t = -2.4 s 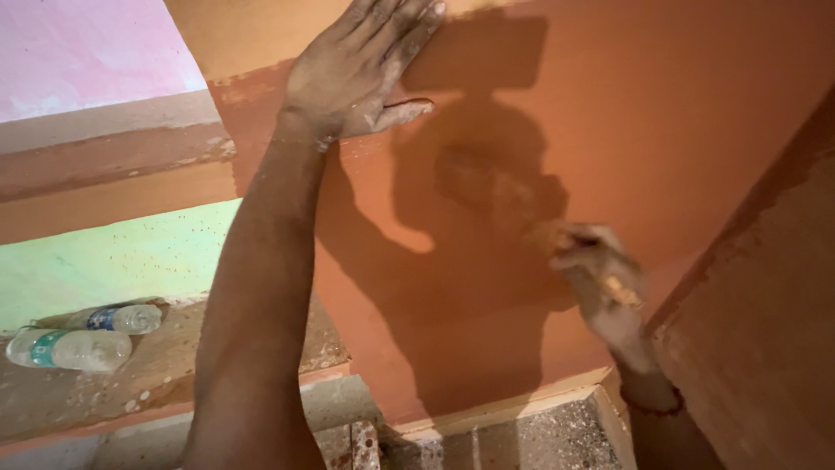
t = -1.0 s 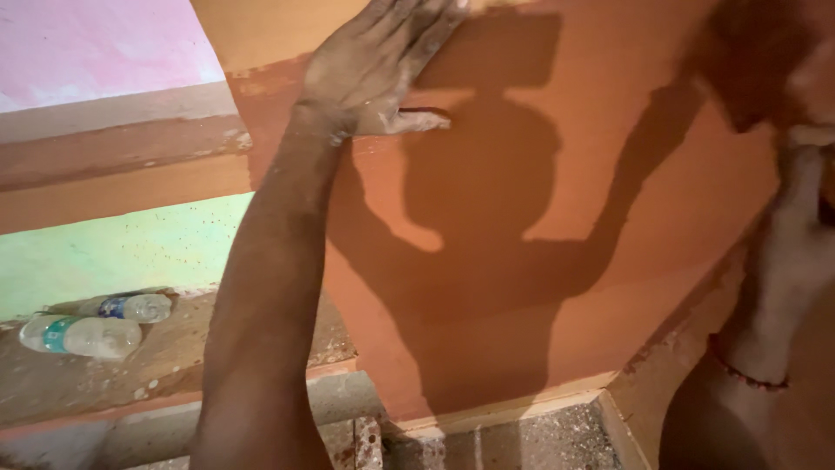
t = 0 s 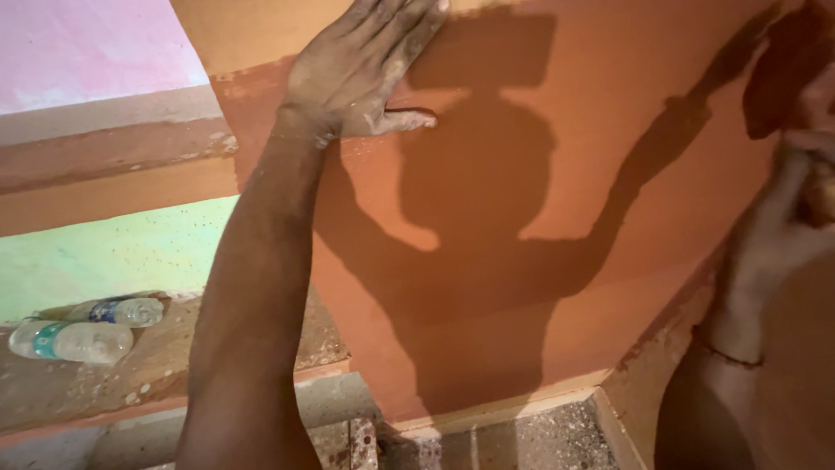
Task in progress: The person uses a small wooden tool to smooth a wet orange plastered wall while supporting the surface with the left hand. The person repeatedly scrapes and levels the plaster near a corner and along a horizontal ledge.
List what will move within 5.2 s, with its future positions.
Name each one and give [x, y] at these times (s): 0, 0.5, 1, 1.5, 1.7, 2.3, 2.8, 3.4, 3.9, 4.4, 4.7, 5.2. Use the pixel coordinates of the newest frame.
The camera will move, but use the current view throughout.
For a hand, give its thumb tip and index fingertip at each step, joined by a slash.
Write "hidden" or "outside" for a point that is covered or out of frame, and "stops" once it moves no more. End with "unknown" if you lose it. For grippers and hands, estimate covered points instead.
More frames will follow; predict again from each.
wide paintbrush with wooden handle: [812, 111] [582, 176] [667, 168] [662, 181] [771, 191] [561, 240] [620, 234] [737, 200] [559, 176] [745, 113] [582, 136] [817, 92]
left hand: [435, 128]/[432, 0] [434, 115]/outside [435, 113]/[437, 0] [431, 112]/[433, 1] [429, 114]/[430, 4] [424, 110]/[426, 8] [428, 113]/[426, 9] [431, 110]/[435, 3] [436, 103]/[439, 2] [436, 104]/outside [437, 104]/[451, 4] [445, 121]/[450, 1]
right hand: [790, 144]/[777, 141] [628, 204]/[619, 204] [683, 202]/[672, 198] [686, 228]/[677, 233] [755, 231]/[750, 226] [624, 299]/[610, 287] [647, 289]/[653, 281] [724, 239]/[724, 239] [607, 208]/[606, 206] [744, 143]/[737, 144] [632, 177]/[639, 176] [801, 130]/[796, 119]

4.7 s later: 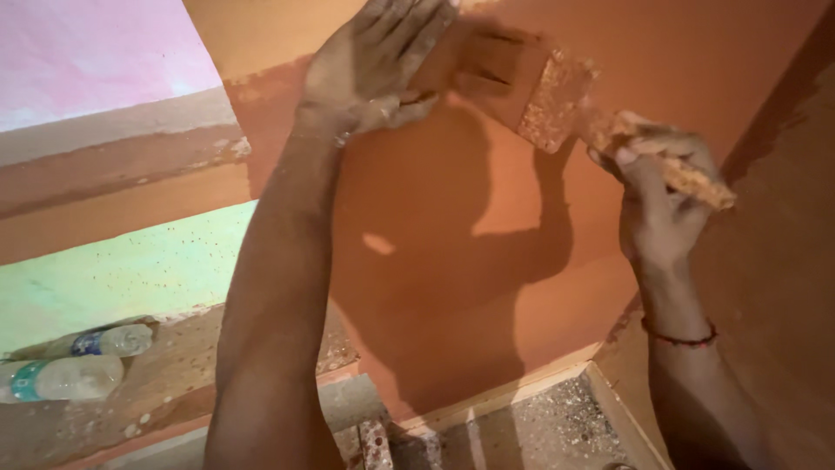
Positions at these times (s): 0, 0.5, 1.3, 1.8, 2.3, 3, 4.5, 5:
wide paintbrush with wooden handle: [581, 117] [780, 64] [726, 87] [576, 172] [784, 115] [673, 151] [717, 94] [509, 205]
left hand: [433, 98]/outside [446, 113]/outside [429, 104]/outside [426, 109]/outside [423, 105]/outside [425, 105]/outside [432, 120]/outside [421, 78]/outside
right hand: [630, 152]/[637, 150] [769, 98]/[764, 89] [747, 122]/[739, 122] [609, 216]/[597, 201] [769, 156]/[763, 158] [697, 190]/[696, 182] [712, 134]/[711, 125] [554, 228]/[554, 225]

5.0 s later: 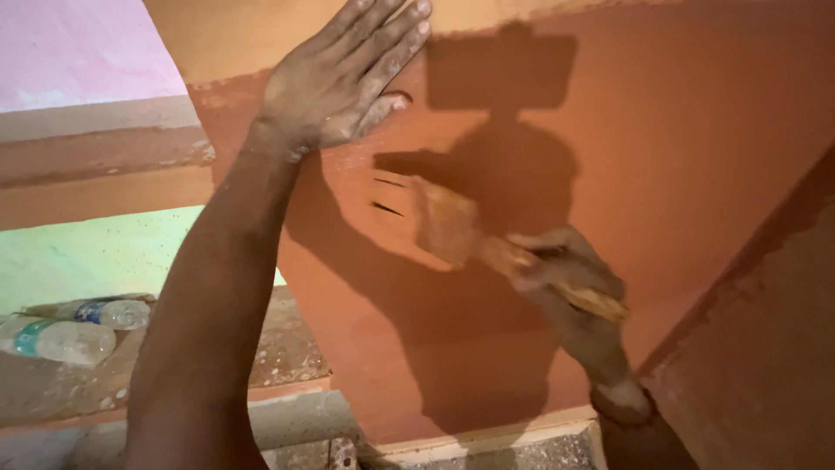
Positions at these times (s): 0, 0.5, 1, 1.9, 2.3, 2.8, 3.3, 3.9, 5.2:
wide paintbrush with wooden handle: [480, 245] [736, 189] [495, 242] [615, 245] [500, 267] [708, 210] [647, 201] [561, 198] outside
left hand: [408, 103]/[422, 19] [410, 113]/[419, 23] [406, 109]/[413, 25] [412, 127]/[408, 26] stops
right hand: [526, 279]/[523, 276] [752, 221]/[749, 220] [529, 304]/[528, 277] [633, 314]/[624, 291] [578, 336]/[545, 309] [718, 257]/[729, 252] [685, 243]/[679, 256] [614, 236]/[607, 235] outside/[823, 157]

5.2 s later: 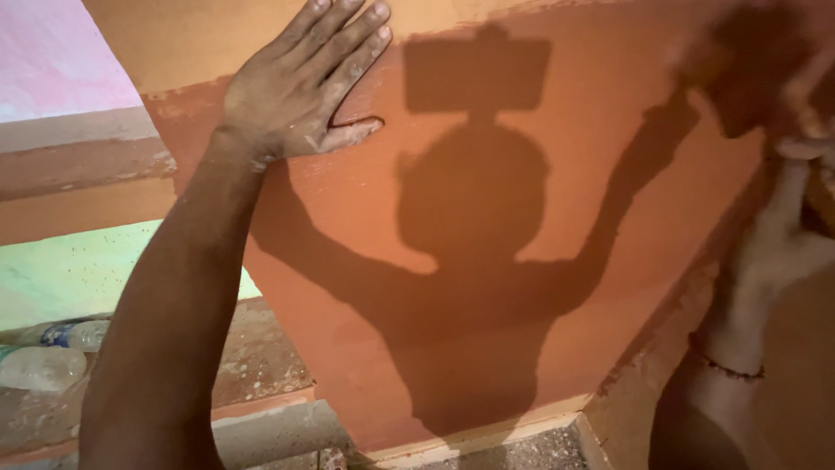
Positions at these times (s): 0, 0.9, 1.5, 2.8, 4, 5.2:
wide paintbrush with wooden handle: [799, 111] [762, 159] [488, 250] [681, 186] [549, 204] [630, 166]
left hand: [383, 127]/[381, 25] [371, 117]/[372, 30] [374, 119]/[373, 30] [372, 119]/[372, 30] [379, 126]/[376, 31] [345, 174]/[377, 32]
right hand: [790, 149]/[775, 145] [750, 196]/[746, 189] [536, 301]/[526, 292] [666, 219]/[668, 221] [568, 239]/[576, 245] [629, 209]/[617, 214]

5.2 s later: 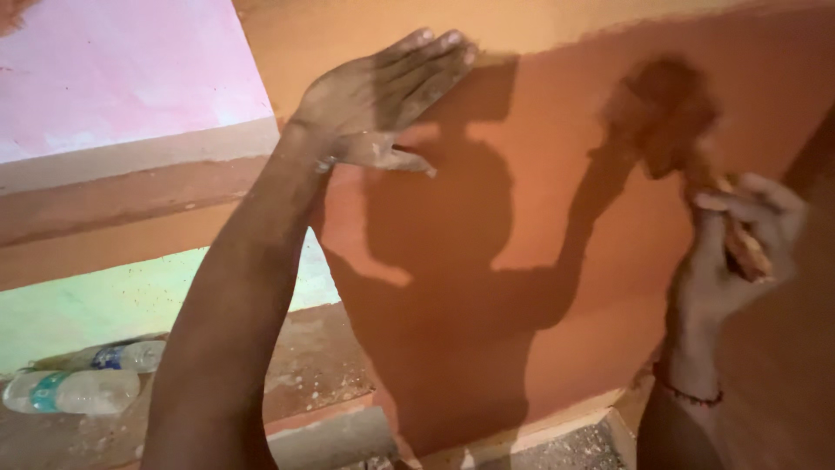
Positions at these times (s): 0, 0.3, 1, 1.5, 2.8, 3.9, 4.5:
wide paintbrush with wooden handle: [698, 163] [593, 175] [714, 186] [472, 261] [737, 222] [740, 135] outside
left hand: [432, 183]/[466, 54] [433, 179]/[472, 56] [445, 167]/[467, 43] [459, 132]/[480, 38] [476, 136]/[491, 48] [467, 151]/[492, 53] [494, 147]/[527, 46]
right hand: [698, 202]/[687, 207] [599, 218]/[600, 221] [701, 222]/[692, 222] [513, 299]/[504, 300] [724, 255]/[721, 264] [745, 175]/[739, 175] outside

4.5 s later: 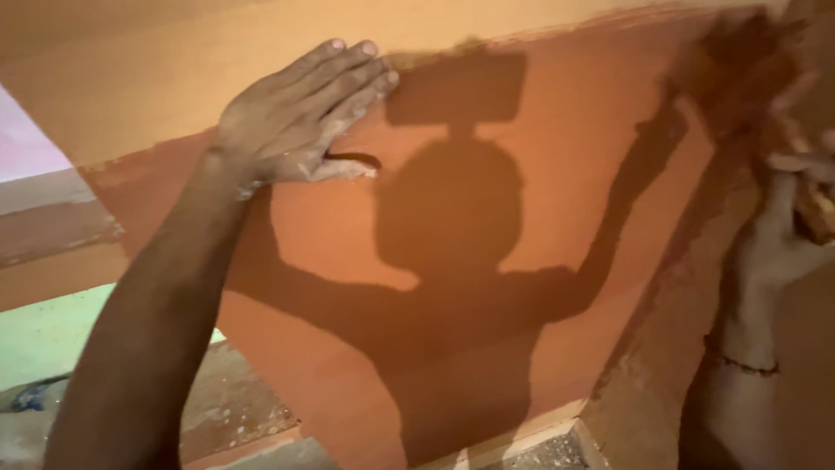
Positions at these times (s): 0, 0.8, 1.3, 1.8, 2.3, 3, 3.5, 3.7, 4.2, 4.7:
wide paintbrush with wooden handle: [770, 117] [684, 165] [559, 237] [755, 201] [507, 295] [603, 270] [666, 260] [688, 244] [535, 252] [606, 180]
left hand: [371, 176]/[385, 70] [367, 171]/[380, 69] [369, 171]/[384, 70] [359, 174]/[376, 76] [362, 172]/[377, 74] [371, 167]/[377, 72] [370, 167]/[379, 74] [370, 168]/[380, 72] [377, 170]/[394, 71] [327, 168]/[330, 78]
right hand: [774, 155]/[762, 157] [703, 190]/[697, 207] [622, 304]/[597, 271] [723, 243]/[713, 244] [601, 368]/[574, 334] [624, 325]/[639, 328] [686, 305]/[683, 304] [678, 287]/[674, 286] [580, 298]/[567, 297] [609, 218]/[602, 225]

